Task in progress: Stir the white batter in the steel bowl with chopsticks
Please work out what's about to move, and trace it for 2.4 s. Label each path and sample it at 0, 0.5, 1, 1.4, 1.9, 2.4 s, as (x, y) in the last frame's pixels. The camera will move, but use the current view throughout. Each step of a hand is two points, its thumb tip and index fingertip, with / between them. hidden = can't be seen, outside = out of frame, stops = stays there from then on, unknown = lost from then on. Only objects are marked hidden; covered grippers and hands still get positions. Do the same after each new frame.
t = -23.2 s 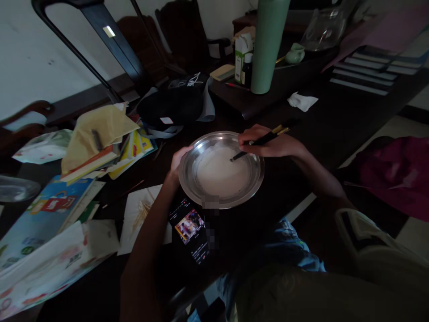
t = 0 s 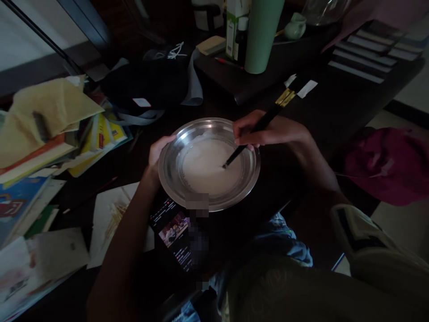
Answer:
pair of black chopsticks with gold bands: (264, 123) (258, 133) (248, 149) (258, 142) (259, 142) (253, 150)
right hand: (233, 148)/(238, 151) (230, 156)/(236, 157) (225, 163)/(231, 163) (230, 159)/(236, 161) (231, 162)/(235, 162) (226, 168)/(230, 168)

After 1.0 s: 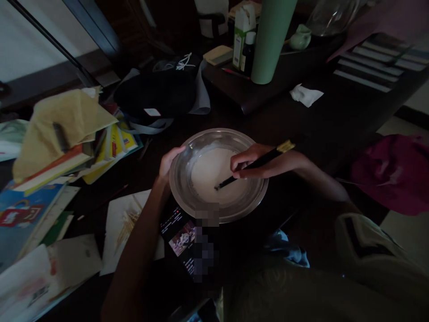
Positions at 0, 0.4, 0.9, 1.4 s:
pair of black chopsticks with gold bands: (259, 163) (269, 156) (270, 156) (263, 164)

